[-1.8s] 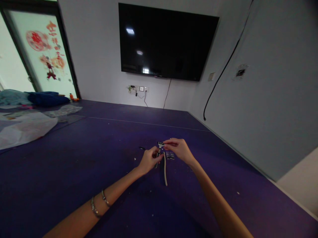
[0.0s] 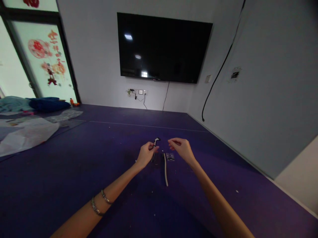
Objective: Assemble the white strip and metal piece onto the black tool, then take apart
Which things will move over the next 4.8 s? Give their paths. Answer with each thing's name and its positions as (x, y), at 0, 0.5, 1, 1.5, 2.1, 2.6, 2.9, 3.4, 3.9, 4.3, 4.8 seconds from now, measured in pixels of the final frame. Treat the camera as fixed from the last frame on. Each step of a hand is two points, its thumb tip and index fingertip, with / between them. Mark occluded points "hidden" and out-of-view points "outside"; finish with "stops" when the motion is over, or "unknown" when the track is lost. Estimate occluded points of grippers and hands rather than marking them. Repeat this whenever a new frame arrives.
black and grey razor: (155, 145) (156, 148) (160, 162) (160, 166) stops
small black razor cartridge: (142, 151) (142, 151) (142, 151) (142, 151) (142, 151) (143, 151) (143, 151) (152, 148) (168, 153) (171, 151) hidden
left hand: (159, 147)/(156, 148) (159, 140)/(161, 143) (146, 149)/(145, 156) (138, 150)/(139, 151) (140, 151)/(141, 147) (141, 150)/(142, 151) (141, 150)/(142, 151) (150, 149)/(151, 148) (165, 154)/(166, 154) (166, 156)/(170, 149) (170, 161)/(170, 150)
right hand: (169, 141)/(167, 143) (155, 153)/(155, 160) (160, 160)/(164, 168) (159, 165)/(161, 170) (164, 160)/(167, 166) (171, 158)/(174, 164) (171, 158)/(174, 164) (170, 153)/(168, 154) (171, 153)/(170, 153) (175, 151)/(174, 152) (175, 154)/(172, 155)

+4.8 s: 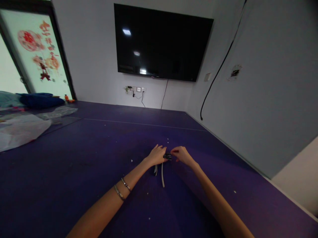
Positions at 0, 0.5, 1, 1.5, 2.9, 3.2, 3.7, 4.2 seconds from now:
black and grey razor: (156, 169) (156, 169) (156, 169) (156, 169) (156, 166) (156, 158) (161, 157) (210, 167)
left hand: (168, 161)/(167, 149) (167, 160)/(168, 153) (167, 161)/(167, 156) (167, 161)/(168, 154) (159, 168)/(156, 168) (158, 161)/(155, 164) (162, 161)/(158, 165) (167, 168)/(160, 169)
right hand: (172, 153)/(170, 155) (172, 154)/(169, 155) (171, 155)/(169, 157) (170, 155)/(168, 155) (169, 157)/(167, 156) (160, 153)/(161, 152) (160, 152)/(161, 153) (206, 163)/(209, 167)

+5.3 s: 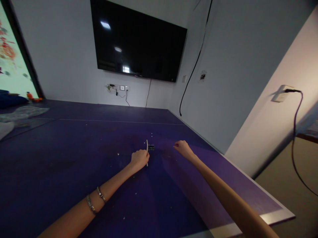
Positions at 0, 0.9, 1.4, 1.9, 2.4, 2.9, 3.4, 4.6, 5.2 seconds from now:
long curved white strip: (147, 153) (179, 148) (198, 154) (193, 153) stops
razor cartridge pack: (151, 147) (151, 147) (151, 147) (151, 147) (151, 147) (164, 149) (168, 147) (196, 152) (196, 152)
left hand: (148, 153)/(146, 157) (168, 148)/(162, 147) (152, 149)/(151, 142) (151, 150)/(151, 141) (151, 149)/(151, 141) (164, 153)/(164, 141) (165, 152)/(165, 140) (145, 152)/(145, 146) (145, 151)/(145, 146)
right hand: (174, 147)/(173, 147) (177, 143)/(176, 146) (195, 151)/(196, 153) (191, 150)/(192, 150) (191, 147)/(192, 147) (172, 158)/(166, 143) (169, 152)/(164, 143) (199, 155)/(191, 146) (199, 152)/(191, 145)

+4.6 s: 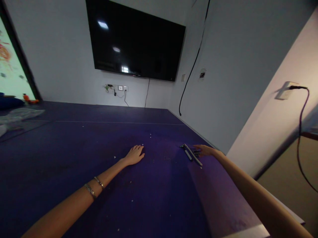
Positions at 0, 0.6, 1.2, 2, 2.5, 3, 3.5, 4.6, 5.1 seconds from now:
left hand: (144, 154)/(144, 147) (144, 153)/(144, 147) (121, 151)/(123, 148) (108, 153)/(109, 149) (108, 155)/(110, 150) stops
right hand: (200, 156)/(191, 147) (200, 153)/(192, 146) (174, 149)/(167, 143) (159, 156)/(157, 151) (159, 156)/(157, 151) (159, 156)/(157, 151) (159, 156)/(156, 151) (189, 156)/(188, 156) (190, 157)/(188, 156)

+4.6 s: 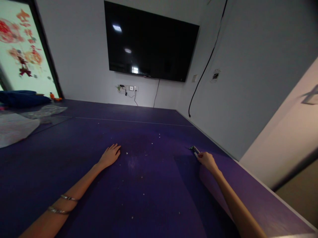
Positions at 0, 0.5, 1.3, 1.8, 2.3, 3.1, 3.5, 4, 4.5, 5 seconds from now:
black and grey razor: (196, 154) (196, 154) (173, 145) (158, 146) (146, 151) (141, 153) stops
long curved white strip: (198, 151) (198, 151) (198, 151) (198, 151) (198, 151) (198, 151) (198, 151) (199, 153) (181, 151) (149, 151)
right hand: (199, 158)/(197, 158) (200, 159)/(197, 158) (175, 148)/(172, 149) (162, 153)/(158, 152) (169, 153)/(166, 153) (197, 156)/(196, 157) (205, 159)/(208, 162) (203, 160)/(206, 164) (183, 156)/(184, 162) (149, 155)/(151, 158)

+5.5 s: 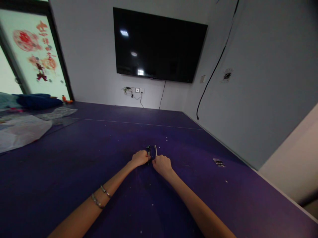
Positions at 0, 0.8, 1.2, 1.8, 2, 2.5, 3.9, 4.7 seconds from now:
razor cartridge pack: (219, 163) (219, 163) (219, 163) (219, 162) (218, 160) (180, 153) (163, 154) (162, 154)
left hand: (150, 157)/(147, 160) (147, 149)/(145, 154) (146, 149)/(144, 154) (148, 150)/(145, 155) (147, 150)/(145, 155) (147, 150)/(145, 155) (147, 151)/(145, 156) (140, 145)/(140, 149)
right hand: (154, 159)/(156, 162) (208, 161)/(203, 154) (224, 165)/(216, 157) (224, 166)/(215, 160) (221, 165)/(214, 158) (183, 157)/(178, 150) (166, 158)/(162, 150) (174, 152)/(172, 146)

